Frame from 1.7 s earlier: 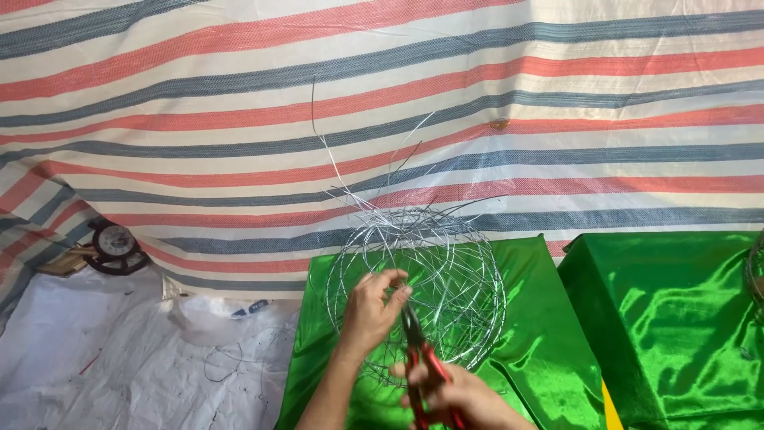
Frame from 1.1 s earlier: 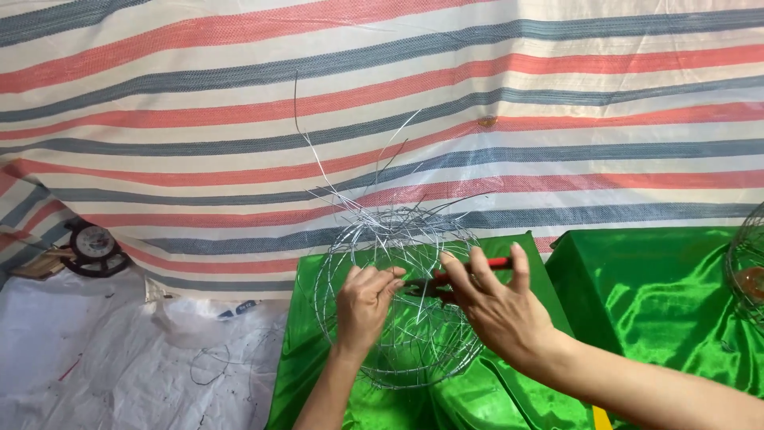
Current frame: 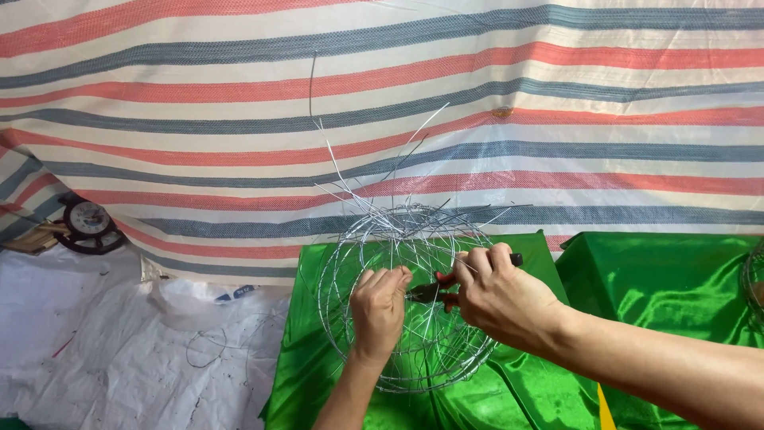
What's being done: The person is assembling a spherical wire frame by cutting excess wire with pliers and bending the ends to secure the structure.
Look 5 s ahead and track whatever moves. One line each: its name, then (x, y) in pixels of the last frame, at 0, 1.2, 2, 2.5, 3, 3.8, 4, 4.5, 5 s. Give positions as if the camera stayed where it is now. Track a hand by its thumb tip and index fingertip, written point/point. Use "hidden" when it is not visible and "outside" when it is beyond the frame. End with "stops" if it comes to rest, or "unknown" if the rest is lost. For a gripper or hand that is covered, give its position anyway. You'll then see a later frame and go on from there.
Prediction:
red-handled pliers: (445, 288) (462, 276) (483, 344) (421, 397) (403, 341) (404, 329) (402, 330) (410, 391) (498, 309)
left hand: (411, 275)/(410, 276) (422, 284)/(408, 274) (393, 278)/(395, 267) (393, 278)/(395, 272) (392, 278)/(391, 277) (388, 274)/(390, 267) (388, 273)/(391, 268) (392, 276)/(399, 265) (406, 279)/(405, 272)
right hand: (450, 303)/(473, 272) (480, 270)/(496, 250) (499, 400)/(468, 376) outside/(388, 402) (385, 359)/(377, 331) (384, 347)/(372, 333) (382, 346)/(371, 343) outside/(390, 389) (511, 332)/(504, 312)

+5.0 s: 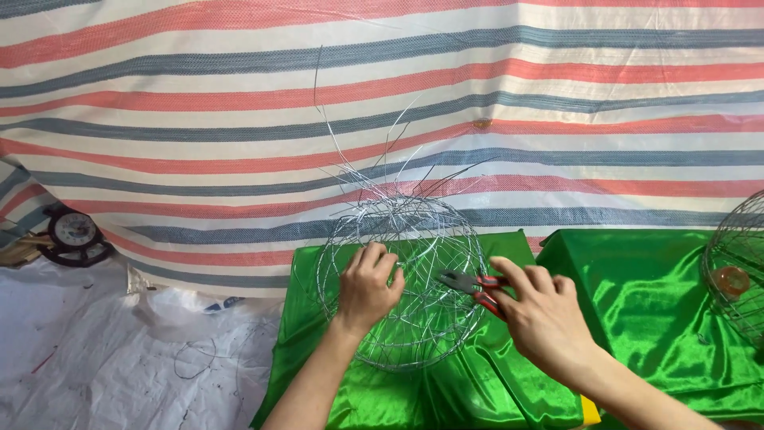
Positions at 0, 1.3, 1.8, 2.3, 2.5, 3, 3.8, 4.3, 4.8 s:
red-handled pliers: (482, 288) (386, 265) (537, 302) (515, 333) (511, 335) (528, 355) stops
left hand: (398, 267)/(397, 260) (398, 269)/(396, 263) (368, 297)/(364, 284) (386, 357)/(374, 340) (388, 360)/(379, 345) (400, 326)/(375, 305) (433, 321)/(422, 327) (439, 329)/(432, 315) (438, 324)/(429, 315)
right hand: (495, 309)/(488, 292) (432, 274)/(440, 245) (540, 331)/(544, 316) (505, 363)/(518, 349) (505, 365)/(515, 346) (465, 357)/(466, 344) (425, 313)/(421, 301) (422, 312)/(414, 306) (425, 305)/(415, 285)

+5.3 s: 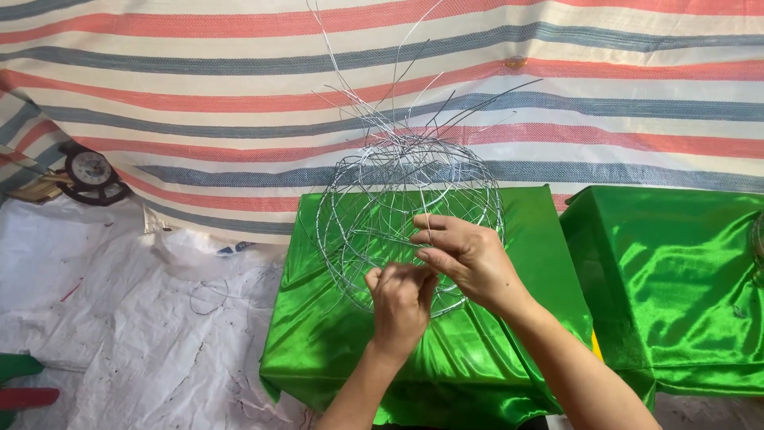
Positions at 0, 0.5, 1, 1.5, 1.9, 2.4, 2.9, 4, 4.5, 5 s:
left hand: (437, 278)/(435, 277) (434, 288)/(429, 287) (440, 292)/(435, 294) (434, 297)/(430, 294) (423, 284)/(414, 269) (424, 278)/(414, 273) (422, 276)/(412, 278) (429, 279)/(418, 274) (426, 285)/(424, 257) (423, 282)/(418, 262)
right hand: (419, 252)/(409, 239) (422, 228)/(412, 224) (422, 246)/(429, 241) (430, 250)/(435, 265) (442, 267)/(433, 257) (430, 255)/(427, 253) (450, 279)/(442, 280) (455, 293)/(453, 308) (455, 317)/(466, 337) (429, 328)/(424, 312)

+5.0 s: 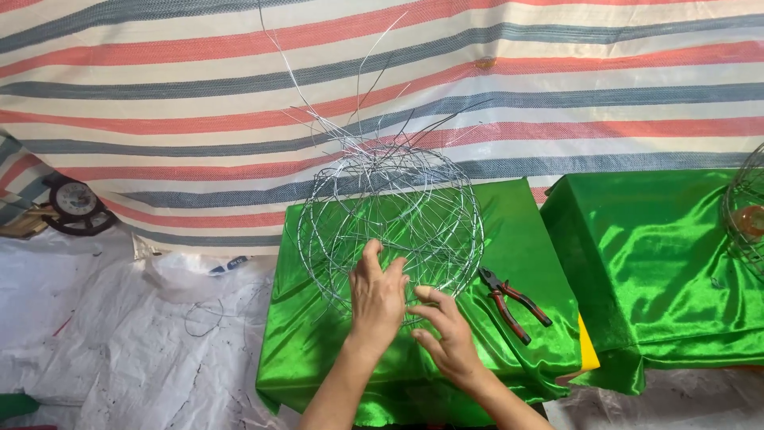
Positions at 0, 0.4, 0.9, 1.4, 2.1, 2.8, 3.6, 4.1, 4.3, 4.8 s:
red-handled pliers: (509, 300) (509, 300) (509, 300) (509, 300) (509, 300) (502, 291) (481, 339) (425, 312) stops
spherical wire frame: (392, 235) (391, 237) (390, 239) (390, 235) (387, 234) (391, 222) stops
left hand: (407, 280)/(401, 261) (407, 288)/(402, 286) (412, 280)/(408, 283) (414, 279)/(409, 270) (410, 276)/(408, 269) (404, 257)/(403, 247) (416, 254)/(408, 254) (410, 258)/(400, 263) stops
right hand: (417, 325)/(411, 310) (429, 320)/(412, 330) (421, 230)/(429, 268) (400, 189)/(401, 219) (377, 224)/(369, 209) (510, 324)/(519, 321) (499, 387)/(464, 336) (451, 362)/(422, 333) (453, 361)/(421, 330) (453, 347)/(424, 328)

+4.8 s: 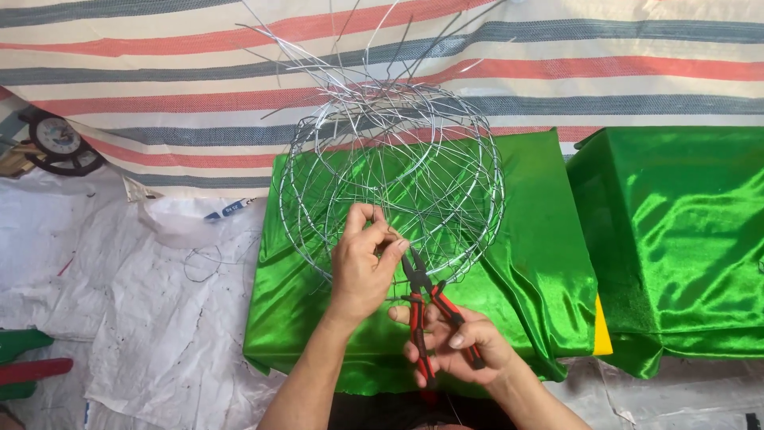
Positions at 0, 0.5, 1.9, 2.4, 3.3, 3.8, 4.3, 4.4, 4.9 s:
red-handled pliers: (427, 306) (450, 308) (477, 259) (468, 252) (474, 265) (483, 268) (489, 265) (492, 263) (497, 284)
spherical wire frame: (390, 188) (398, 199) (402, 204) (398, 203) (404, 207) (412, 208) (417, 207) (419, 206) (409, 206)
left hand: (407, 241)/(395, 245) (417, 249)/(408, 252) (418, 257)/(413, 258) (417, 256)/(415, 258) (427, 260)/(427, 264) (427, 262)/(432, 256) (415, 278)/(423, 275) (405, 276)/(413, 274) (423, 268)/(430, 258)
right hand: (453, 346)/(421, 319) (462, 362)/(437, 320) (516, 251)/(430, 257) (506, 250)/(459, 228) (505, 261)/(441, 250) (507, 272)/(459, 250) (500, 265)/(484, 243) (505, 259)/(484, 243) (526, 296)/(512, 278)

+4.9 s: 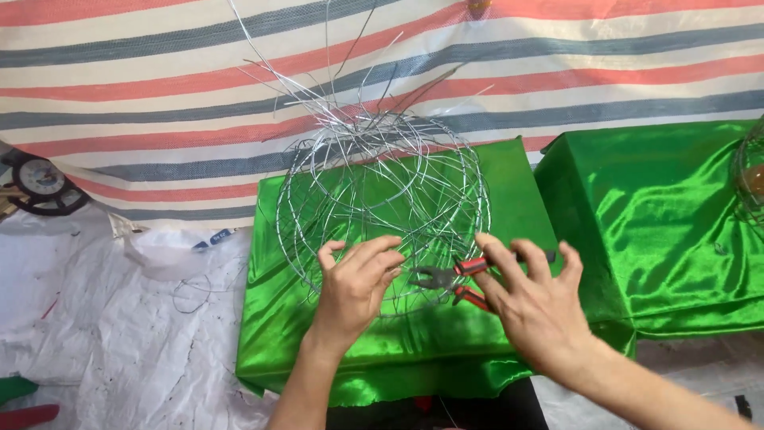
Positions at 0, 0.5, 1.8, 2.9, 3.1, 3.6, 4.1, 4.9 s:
red-handled pliers: (466, 279) (448, 259) (430, 246) (441, 308) (421, 317) (399, 317) (449, 279) (425, 262)
spherical wire frame: (383, 215) (377, 216) (368, 218) (371, 215) (377, 213) (384, 211) (376, 213) (354, 208)
left hand: (401, 272)/(405, 262) (397, 264)/(397, 255) (401, 253)/(396, 259) (394, 259)/(386, 248) (384, 261)/(382, 248) (382, 255)/(373, 249) (364, 266)/(379, 246) (373, 254)/(370, 251)
right hand: (497, 290)/(483, 275) (469, 270)/(459, 258) (466, 253)/(460, 253) (446, 367)/(416, 319) (429, 379)/(399, 326) (405, 384)/(371, 325) (475, 287)/(461, 288) (415, 266)/(432, 233)

